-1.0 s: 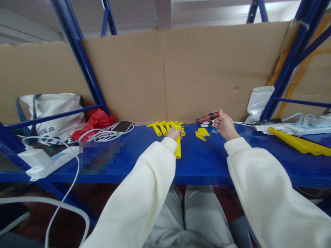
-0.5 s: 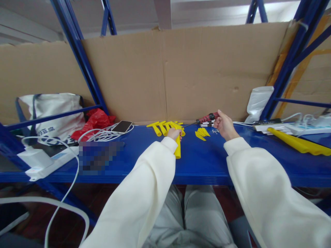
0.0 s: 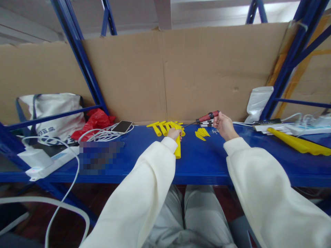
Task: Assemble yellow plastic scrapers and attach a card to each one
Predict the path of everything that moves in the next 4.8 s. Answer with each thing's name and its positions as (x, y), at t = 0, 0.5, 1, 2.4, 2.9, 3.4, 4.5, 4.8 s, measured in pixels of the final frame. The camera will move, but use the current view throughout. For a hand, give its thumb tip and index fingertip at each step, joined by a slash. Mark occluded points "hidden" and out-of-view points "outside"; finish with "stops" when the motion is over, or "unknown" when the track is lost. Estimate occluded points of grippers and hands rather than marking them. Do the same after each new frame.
red and black screwdriver: (206, 118) (206, 120) (206, 117) (205, 118) (206, 125) (190, 136) (189, 138) (189, 138)
right hand: (217, 106)/(218, 116) (216, 107)/(219, 116) (216, 106)/(220, 116) (214, 107)/(220, 116) (212, 110)/(221, 117) (195, 132)/(201, 134) (218, 134)/(211, 132) (215, 134)/(212, 134)

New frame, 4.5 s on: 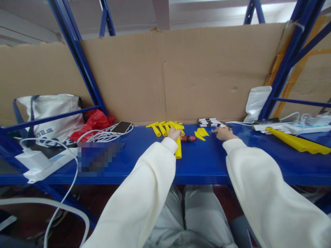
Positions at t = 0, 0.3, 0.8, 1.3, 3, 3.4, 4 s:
yellow T-shaped plastic scraper: (178, 142) (179, 142) (181, 136) (184, 136) stops
thin metal scraper blade: hidden hidden hidden (204, 126) (191, 122) hidden hidden
left hand: (183, 130)/(183, 132) (182, 130)/(184, 131) (184, 133)/(180, 121) (188, 136)/(190, 126) unknown
right hand: (218, 134)/(210, 132) (215, 133)/(211, 134) (213, 135)/(212, 135) (203, 127)/(204, 129) (195, 128)/(198, 129) stops

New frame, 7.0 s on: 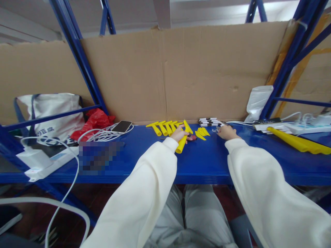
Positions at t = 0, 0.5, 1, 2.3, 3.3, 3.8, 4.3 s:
left hand: (190, 133)/(186, 124) (190, 134)/(186, 124) (191, 133)/(187, 123) (197, 137)/(196, 126) (185, 129)/(178, 121) stops
right hand: (219, 132)/(217, 132) (218, 132)/(217, 130) (212, 128)/(210, 129) (195, 125)/(197, 124) (194, 138)/(194, 138) (191, 139)/(192, 139) (191, 140)/(191, 138)

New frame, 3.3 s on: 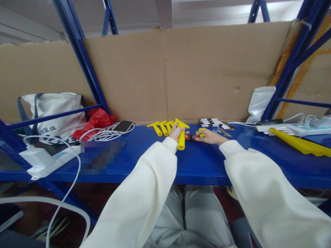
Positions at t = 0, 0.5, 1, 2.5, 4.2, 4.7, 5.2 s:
red and black screwdriver: (189, 138) (189, 138) (189, 137) (211, 120) stops
left hand: (186, 129)/(179, 121) (185, 129)/(181, 121) (186, 129)/(181, 121) (186, 129)/(181, 122) (189, 133)/(185, 125) stops
right hand: (194, 138)/(195, 138) (192, 139)/(193, 139) (192, 140)/(192, 139) (215, 109)/(215, 115) (224, 107)/(222, 114) stops

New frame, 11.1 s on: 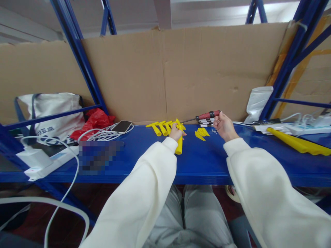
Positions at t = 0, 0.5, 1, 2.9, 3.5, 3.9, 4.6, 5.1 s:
red and black screwdriver: (205, 116) (206, 118) (205, 117) (200, 130) (191, 138) stops
right hand: (217, 106)/(219, 115) (218, 106)/(219, 115) (219, 105)/(221, 117) (203, 123)/(208, 126) (198, 133)/(203, 134) unknown

